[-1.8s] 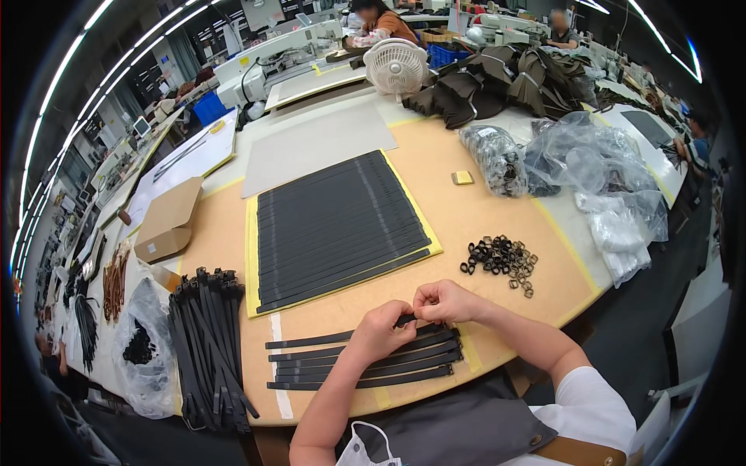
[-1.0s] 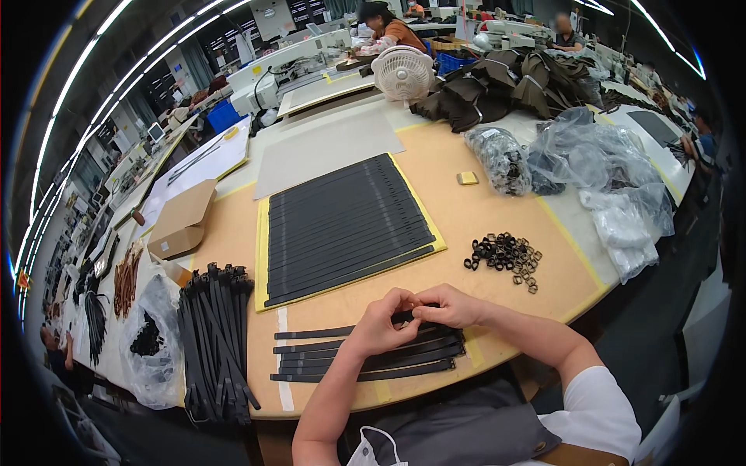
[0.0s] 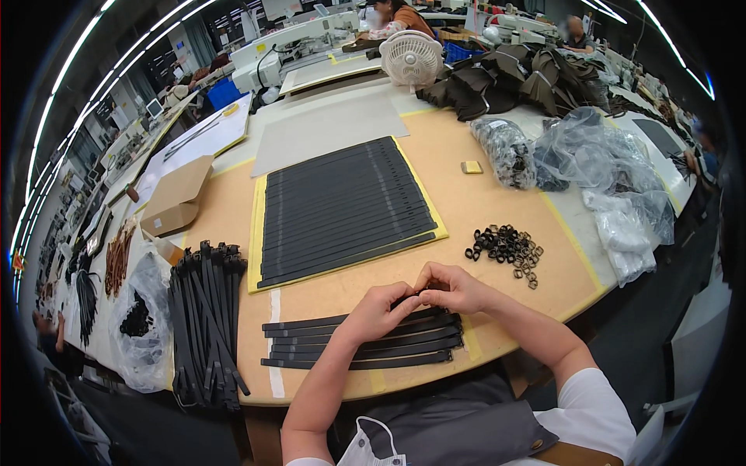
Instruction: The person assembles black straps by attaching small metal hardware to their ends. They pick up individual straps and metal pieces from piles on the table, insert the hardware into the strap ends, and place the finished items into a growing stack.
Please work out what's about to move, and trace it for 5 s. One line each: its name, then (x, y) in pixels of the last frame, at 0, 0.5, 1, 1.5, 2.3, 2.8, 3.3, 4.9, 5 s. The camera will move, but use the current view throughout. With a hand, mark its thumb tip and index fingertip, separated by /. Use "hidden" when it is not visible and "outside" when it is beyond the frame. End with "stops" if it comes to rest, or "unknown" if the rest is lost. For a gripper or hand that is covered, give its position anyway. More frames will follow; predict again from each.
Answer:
black strap with buckle: (342, 319) (343, 319) (342, 320) (348, 312) (356, 310) (353, 291) (350, 294) (354, 298) (354, 298)
bunch of buckled black straps: (366, 346) (366, 346) (366, 346) (366, 346) (364, 344) (365, 319) (359, 321) (358, 328) (358, 328)
left hand: (418, 301)/(416, 300) (419, 303)/(414, 307) (414, 300)/(411, 303) (412, 300)/(410, 293) (358, 342)/(338, 304) (357, 317)/(332, 287) (349, 317)/(331, 291) (364, 373)/(364, 375) (364, 372)/(364, 374)
right hand: (420, 297)/(419, 290) (421, 300)/(417, 293) (421, 294)/(422, 288) (424, 291)/(431, 286) (385, 371)/(384, 312) (389, 334)/(389, 282) (357, 336)/(366, 283) unknown

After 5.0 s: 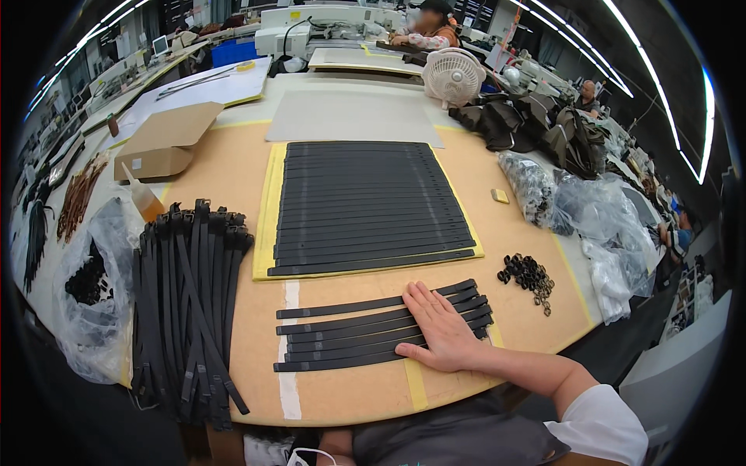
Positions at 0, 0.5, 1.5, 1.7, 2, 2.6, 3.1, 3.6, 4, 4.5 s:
left hand: (345, 382)/(341, 383) (345, 383)/(341, 384) (346, 381)/(341, 382) (345, 380)/(340, 380) (345, 380)/(339, 381) (347, 381)/(342, 382) (347, 382)/(340, 383) (339, 409)/(330, 407) (413, 434)/(417, 424) (440, 260)/(436, 250)

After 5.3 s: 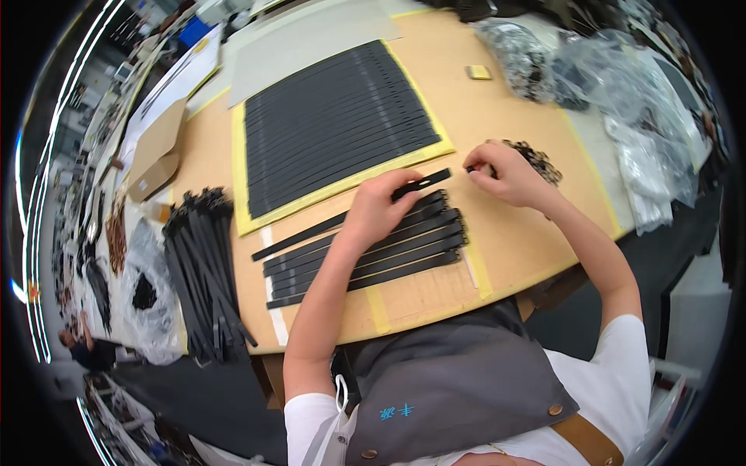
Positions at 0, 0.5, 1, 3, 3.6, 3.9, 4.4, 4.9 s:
small black keeper loop: (470, 170) (446, 169) (438, 168) hidden hidden hidden hidden hidden
small metal buckle: hidden hidden hidden (493, 189) (478, 188) (481, 184) (477, 187) (455, 173)
right hand: (474, 174)/(471, 167) (447, 166)/(438, 165) (444, 163)/(435, 168) (502, 194)/(503, 189) (487, 189)/(487, 183) (494, 179)/(495, 178) (481, 190)/(485, 189) (454, 163)/(454, 164)

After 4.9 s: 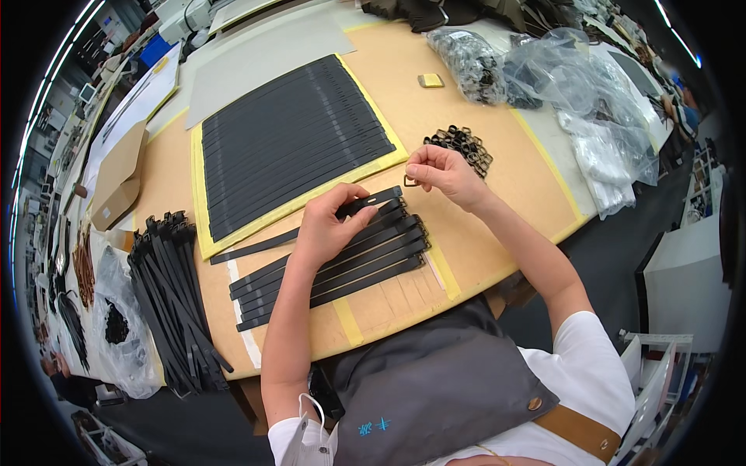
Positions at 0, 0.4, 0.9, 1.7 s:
small metal buckle: (411, 181) (388, 174) (374, 199) (381, 213)
left hand: (373, 211)/(365, 197) (361, 199)/(354, 188) (374, 210)/(365, 197) (376, 224)/(375, 208)
right hand: (410, 170)/(409, 172) (394, 163)/(388, 161) (379, 202)/(378, 194) (384, 216)/(384, 205)

